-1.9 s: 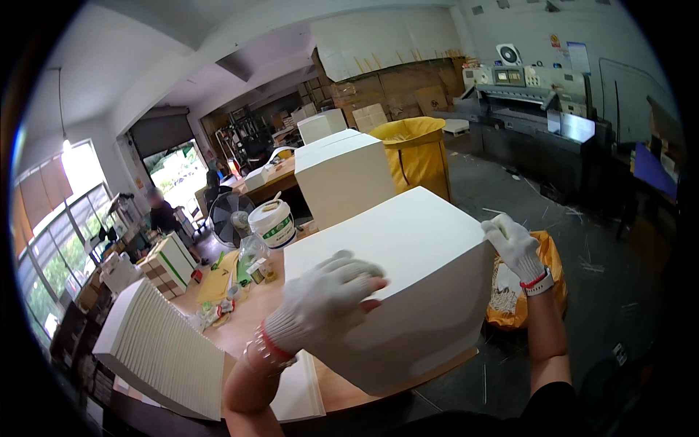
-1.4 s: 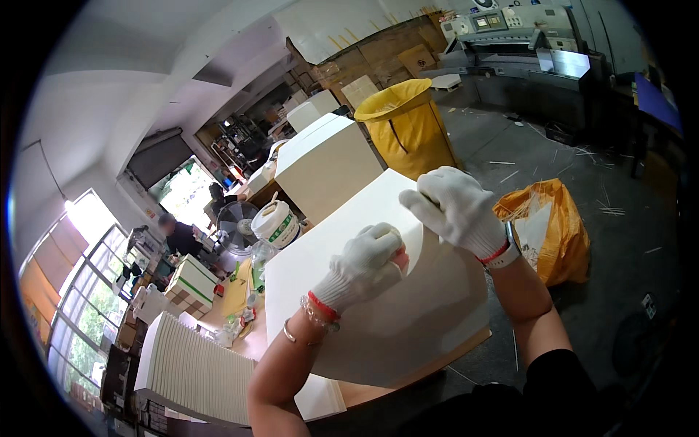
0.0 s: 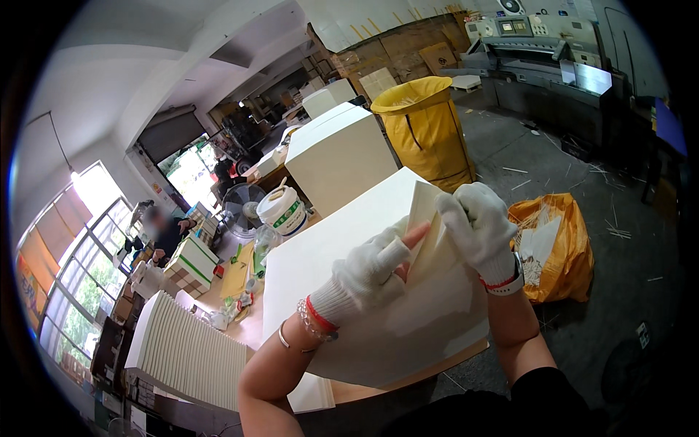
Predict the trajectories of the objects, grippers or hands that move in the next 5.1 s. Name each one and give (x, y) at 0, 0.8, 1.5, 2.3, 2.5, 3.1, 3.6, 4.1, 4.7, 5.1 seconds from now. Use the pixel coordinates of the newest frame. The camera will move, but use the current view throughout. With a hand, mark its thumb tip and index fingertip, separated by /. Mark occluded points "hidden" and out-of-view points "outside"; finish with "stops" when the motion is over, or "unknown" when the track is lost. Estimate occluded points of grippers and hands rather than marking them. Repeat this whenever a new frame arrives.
batch of white paper sheets: (344, 243) (345, 242) (343, 243) (344, 244) (343, 244) (344, 243) (343, 241) (338, 242) (348, 226) (210, 222)
left hand: (406, 274)/(420, 248) (415, 275)/(421, 247) (408, 272)/(424, 240) (414, 285)/(423, 250) (412, 277)/(422, 245) (411, 276)/(422, 244) (414, 281)/(416, 254) (407, 266)/(418, 242) (360, 215)/(360, 180) (150, 229)/(144, 217)
right hand: (446, 220)/(445, 189) (445, 213)/(444, 193) (447, 212)/(445, 193) (447, 212)/(448, 195) (448, 210)/(447, 197) (449, 206)/(449, 201) (450, 207)/(447, 202) (457, 210)/(460, 213) (361, 326)/(354, 310) (298, 364)/(283, 346)

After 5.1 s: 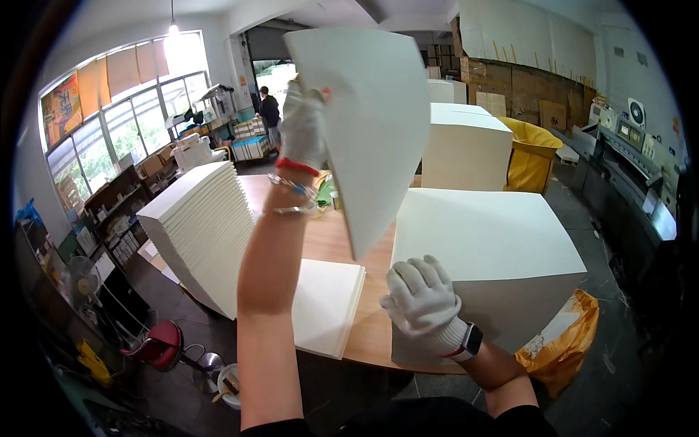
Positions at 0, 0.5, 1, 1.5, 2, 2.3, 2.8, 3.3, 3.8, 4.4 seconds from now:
batch of white paper sheets: (369, 126) (282, 180) (306, 296) (298, 298) (298, 299) (299, 299) (432, 328) stops
batch of white paper sheets: (483, 232) (483, 232) (483, 232) (483, 232) (483, 232) (483, 232) (483, 232) (494, 240) (487, 219) (481, 217)
left hand: (325, 89)/(319, 75) (326, 209)/(303, 176) (315, 317)/(310, 301) (275, 343)/(279, 336) (278, 343)/(280, 337) (277, 343)/(279, 339) (266, 317)/(265, 307) (472, 256)/(493, 240) (532, 266)/(535, 263) (529, 277)/(532, 255)
right hand: (390, 299)/(396, 275) (335, 300)/(352, 268) (348, 336)/(354, 328) (345, 364)/(351, 348) (346, 363)/(350, 349) (345, 363)/(349, 350) (389, 360)/(390, 354) (585, 264)/(585, 261) (563, 233)/(569, 244) (567, 245)/(576, 232)

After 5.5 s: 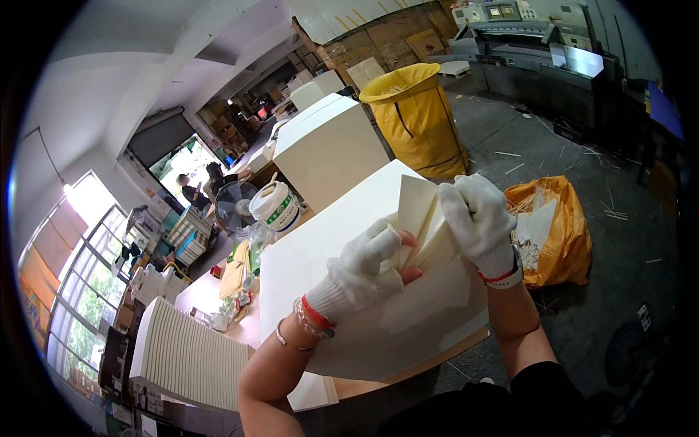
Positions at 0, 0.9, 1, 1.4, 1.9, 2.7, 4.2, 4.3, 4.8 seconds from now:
batch of white paper sheets: (339, 235) (337, 236) (337, 236) (338, 236) (339, 235) (339, 236) (345, 238) (339, 242) (223, 213)
left hand: (415, 278)/(414, 244) (410, 271)/(420, 234) (403, 273)/(418, 237) (407, 271)/(417, 241) (410, 268)/(422, 236) (407, 273)/(420, 237) (408, 264)/(407, 224) (416, 266)/(408, 226) (207, 210)/(189, 175)
right hand: (444, 211)/(443, 186) (441, 209)/(440, 185) (439, 209)/(439, 184) (441, 206)/(439, 185) (444, 210)/(443, 186) (443, 209)/(441, 189) (427, 263)/(420, 245) (424, 266)/(416, 246) (319, 347)/(309, 331)

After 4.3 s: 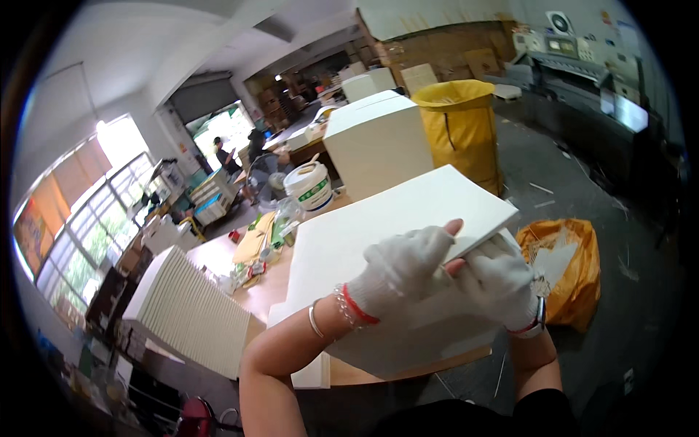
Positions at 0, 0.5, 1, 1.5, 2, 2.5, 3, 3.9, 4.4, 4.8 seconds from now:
batch of white paper sheets: (388, 227) (274, 178) (187, 238) (273, 294) (307, 338) (306, 340) (303, 340) (313, 370) stops
batch of white paper sheets: hidden (396, 233) (396, 233) (396, 233) (396, 233) (396, 233) (396, 233) (408, 221) (391, 223) (389, 222)
left hand: (453, 265)/(456, 226) (271, 164)/(261, 127) (150, 210)/(140, 201) (295, 292)/(275, 276) (280, 383)/(274, 375) (281, 384)/(278, 381) (276, 385)/(271, 380) (436, 279)/(442, 261) (443, 265)/(440, 258) (450, 275)/(441, 252)
right hand: (462, 265)/(460, 246) (342, 325)/(336, 306) (307, 339)/(293, 318) (339, 339)/(332, 337) (333, 374)/(336, 358) (338, 385)/(335, 370) (334, 388)/(333, 374) (511, 230)/(522, 238) (486, 220)/(488, 202) (489, 219)/(494, 199)

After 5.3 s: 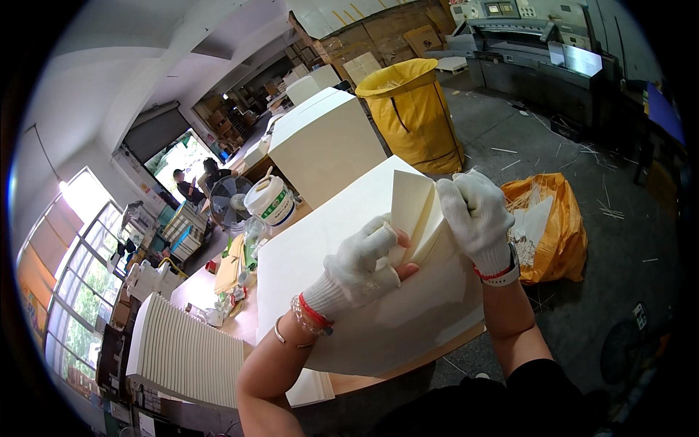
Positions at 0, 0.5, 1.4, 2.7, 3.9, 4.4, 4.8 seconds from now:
batch of white paper sheets: (339, 229) (338, 231) (337, 233) (337, 232) (338, 233) (333, 234) (324, 248)
left hand: (410, 272)/(408, 241) (412, 274)/(413, 247) (409, 272)/(416, 237) (398, 267)/(415, 244) (410, 277)/(413, 248) (406, 266)/(409, 229) (392, 246)/(392, 212)
right hand: (441, 204)/(440, 184) (440, 206)/(439, 182) (439, 206)/(438, 185) (443, 199)/(441, 185) (444, 202)/(442, 187) (445, 223)/(444, 213) (410, 269)/(404, 249)

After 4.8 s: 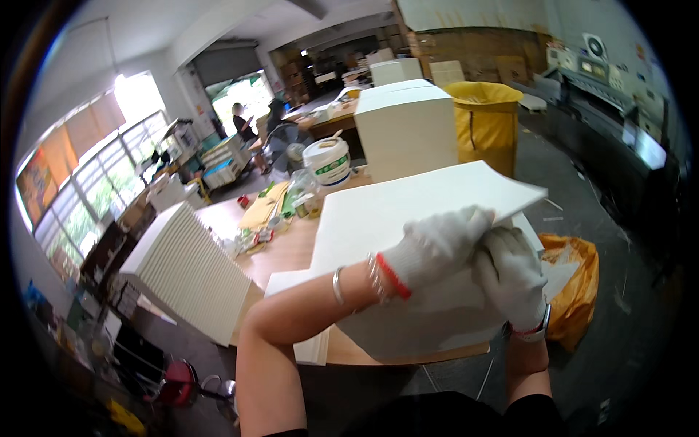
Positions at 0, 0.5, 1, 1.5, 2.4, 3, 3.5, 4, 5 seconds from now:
batch of white paper sheets: (410, 213) (279, 158) (197, 205) (310, 309) (306, 314) (303, 315) (303, 328) stops
batch of white paper sheets: hidden (420, 223) (420, 223) (420, 223) (420, 223) (420, 223) (420, 223) (435, 211) (427, 205)
left hand: (470, 234)/(484, 204) (224, 145)/(213, 126) (222, 226)/(199, 208) (302, 322)/(293, 307) (273, 356)/(271, 351) (267, 357)/(268, 349) (273, 271)/(274, 253) (467, 263)/(475, 252) (477, 263)/(490, 216)
right hand: (481, 258)/(482, 239) (325, 313)/(323, 296) (283, 320)/(287, 284) (337, 338)/(340, 330) (335, 364)/(335, 348) (333, 366)/(333, 348) (531, 243)/(529, 224) (528, 215)/(536, 225) (520, 219)/(527, 202)

